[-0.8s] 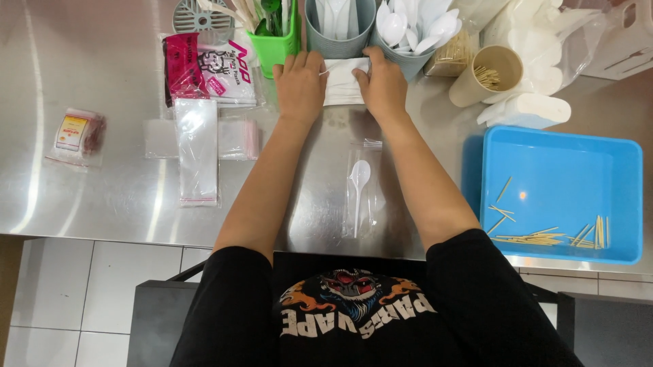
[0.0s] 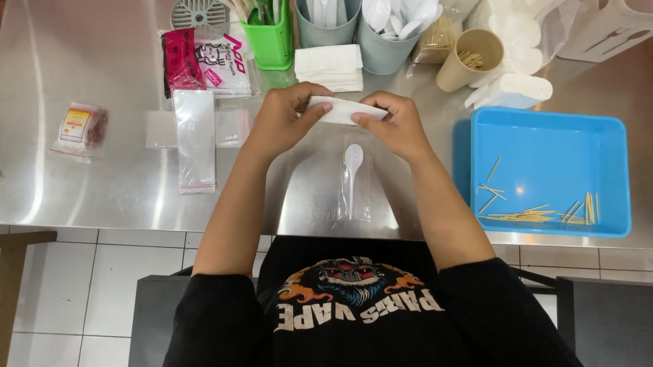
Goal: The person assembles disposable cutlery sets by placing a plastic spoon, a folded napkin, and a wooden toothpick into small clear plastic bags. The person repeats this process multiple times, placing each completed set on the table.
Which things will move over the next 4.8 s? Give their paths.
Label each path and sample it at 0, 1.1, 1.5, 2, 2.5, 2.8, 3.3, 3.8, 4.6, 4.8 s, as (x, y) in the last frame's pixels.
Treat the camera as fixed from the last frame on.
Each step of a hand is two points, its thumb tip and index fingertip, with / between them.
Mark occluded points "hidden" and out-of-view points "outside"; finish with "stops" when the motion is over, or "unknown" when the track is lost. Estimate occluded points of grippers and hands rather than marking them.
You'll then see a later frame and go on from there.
folded white napkin: (345, 110) (452, 146) (452, 152) (430, 160) (414, 173) (401, 179) (390, 174) (387, 166) (384, 162) (386, 161)
clear plastic bag with white spoon: (353, 175) (362, 181) (363, 179) (372, 181) (380, 184) (379, 187) (377, 180) (376, 173) (377, 167) (380, 165)
left hand: (326, 110)/(330, 97) (354, 197)/(346, 184) (346, 201)/(340, 186) (346, 202)/(342, 185) (357, 201)/(351, 188) (355, 200)/(350, 188) (349, 197)/(344, 185) (342, 197)/(340, 194) (338, 199)/(334, 194) (331, 197)/(333, 197)
right hand: (356, 118)/(357, 113) (461, 148)/(462, 145) (460, 148)/(461, 146) (444, 154)/(434, 153) (419, 169)/(418, 166) (417, 174)/(406, 169) (424, 165)/(415, 163) (418, 158)/(417, 154) (417, 148)/(420, 152) (420, 143)/(421, 145)

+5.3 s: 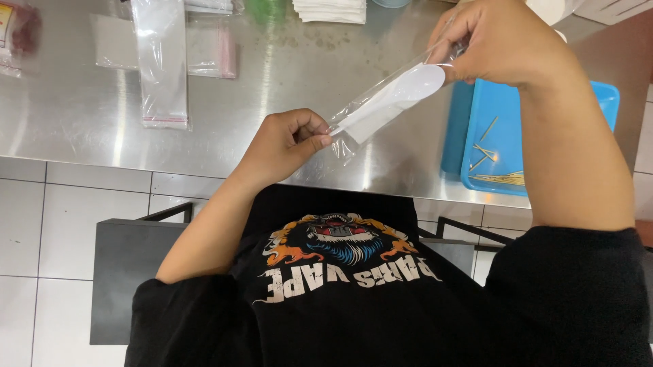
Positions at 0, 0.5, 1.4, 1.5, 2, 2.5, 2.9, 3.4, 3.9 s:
folded white napkin: (389, 106) (390, 107) (380, 109) (378, 110) (383, 120) (333, 124) (330, 124) (326, 130) (338, 129)
clear plastic bag with white spoon: (387, 106) (388, 107) (381, 103) (380, 103) (385, 110) (331, 112) (328, 109) (323, 114) (334, 109)
left hand: (330, 139)/(327, 138) (328, 134)/(327, 135) (379, 124)/(370, 91) (375, 116)/(371, 98) (383, 117)/(382, 112) (326, 117)/(327, 116) (325, 120)/(325, 109) (314, 123)/(313, 114) (331, 123)/(325, 116)
right hand: (430, 85)/(429, 69) (450, 75)/(433, 71) (421, 77)/(429, 70) (422, 74)/(421, 74) (408, 61)/(418, 74) (418, 102)/(412, 83) (392, 131)/(395, 125) (454, 134)/(456, 128) (503, 156)/(504, 152)

